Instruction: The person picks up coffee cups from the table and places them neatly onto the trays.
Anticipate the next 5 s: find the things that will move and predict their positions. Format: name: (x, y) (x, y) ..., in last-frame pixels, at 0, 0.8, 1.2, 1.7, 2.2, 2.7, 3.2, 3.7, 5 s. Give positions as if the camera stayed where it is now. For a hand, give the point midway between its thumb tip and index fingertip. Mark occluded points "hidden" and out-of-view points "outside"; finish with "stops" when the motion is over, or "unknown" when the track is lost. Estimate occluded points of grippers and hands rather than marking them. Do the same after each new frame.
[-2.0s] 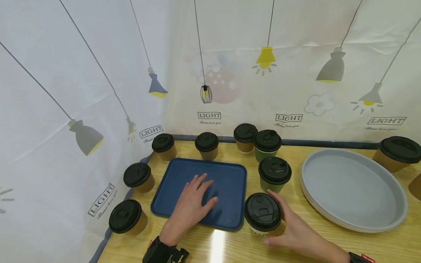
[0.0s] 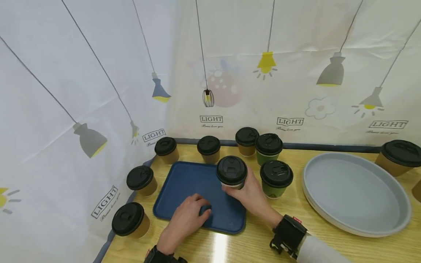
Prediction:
white paper coffee cup with black lid: (232, 173) (229, 170) (264, 177) stops
green paper coffee cup with black lid: (276, 178) (276, 178) (276, 178) (276, 178) (276, 178) (276, 178) (276, 178) (276, 178) (297, 181)
blue rectangular tray: (202, 197) (202, 197) (202, 197) (202, 197) (212, 199) (231, 203) (235, 204) (229, 205) (229, 204)
left hand: (212, 206) (214, 209) (231, 209) (199, 181) (187, 179) (199, 181) (200, 183) (196, 184) (192, 186)
right hand: (230, 172) (230, 170) (245, 201) (247, 205) (258, 208) (278, 212) (282, 212) (277, 213) (290, 175)

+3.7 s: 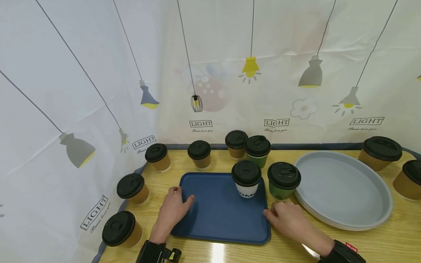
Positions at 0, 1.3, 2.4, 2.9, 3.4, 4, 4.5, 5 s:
green paper coffee cup with black lid: (284, 180) (281, 180) (258, 209) (250, 210) (261, 212) stops
blue rectangular tray: (221, 207) (220, 206) (220, 206) (220, 206) (220, 206) (221, 207) (231, 208) (234, 209)
right hand: (268, 212) (278, 174) (257, 203) (250, 206) (269, 202) (266, 203) (274, 204) (278, 207)

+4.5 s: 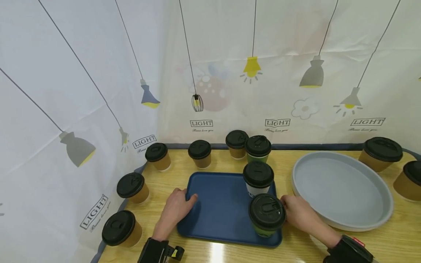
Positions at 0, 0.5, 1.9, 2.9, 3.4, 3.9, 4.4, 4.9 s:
blue rectangular tray: (231, 208) (235, 209) (242, 207) stops
brown paper coffee cup with black lid: (122, 229) (122, 229) (122, 229) (143, 206) (143, 206) (145, 204) (167, 187) (206, 179)
left hand: (194, 190) (196, 189) (124, 202) (145, 199) (151, 199) (153, 197) (176, 182) (210, 174)

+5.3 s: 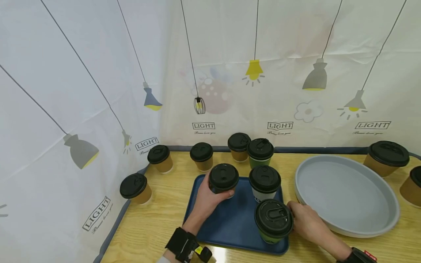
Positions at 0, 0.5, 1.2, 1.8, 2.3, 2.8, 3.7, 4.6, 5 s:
brown paper coffee cup with black lid: (224, 180) (233, 183) (234, 181) (242, 180) stops
left hand: (227, 176) (234, 180) (235, 180) (242, 181) (246, 182) (231, 181) (133, 182) (141, 183) (142, 182)
right hand: (282, 211) (282, 211) (282, 210) (291, 213) stops

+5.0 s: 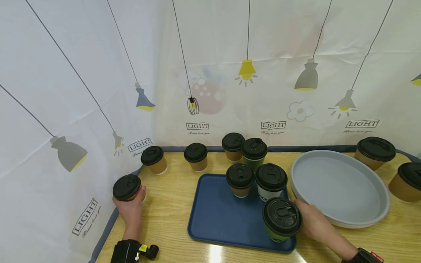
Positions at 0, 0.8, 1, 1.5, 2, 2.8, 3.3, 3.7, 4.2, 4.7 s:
brown paper coffee cup with black lid: (128, 189) (151, 183) (166, 181) (188, 176) (204, 178) (211, 180) stops
left hand: (136, 184) (159, 179) (174, 178) (194, 172) (209, 174) (215, 177) (211, 178) (191, 175) (163, 171) (152, 160)

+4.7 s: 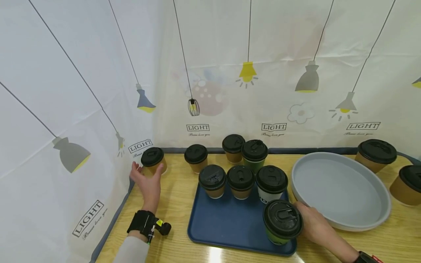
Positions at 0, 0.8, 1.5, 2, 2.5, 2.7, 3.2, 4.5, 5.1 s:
brown paper coffee cup with black lid: (154, 161) (154, 159) (153, 161) (156, 164) (169, 169) (174, 172) (197, 188) (240, 216) (240, 216)
left hand: (152, 161) (158, 157) (158, 159) (160, 162) (174, 168) (180, 172) (201, 185) (240, 210) (240, 209)

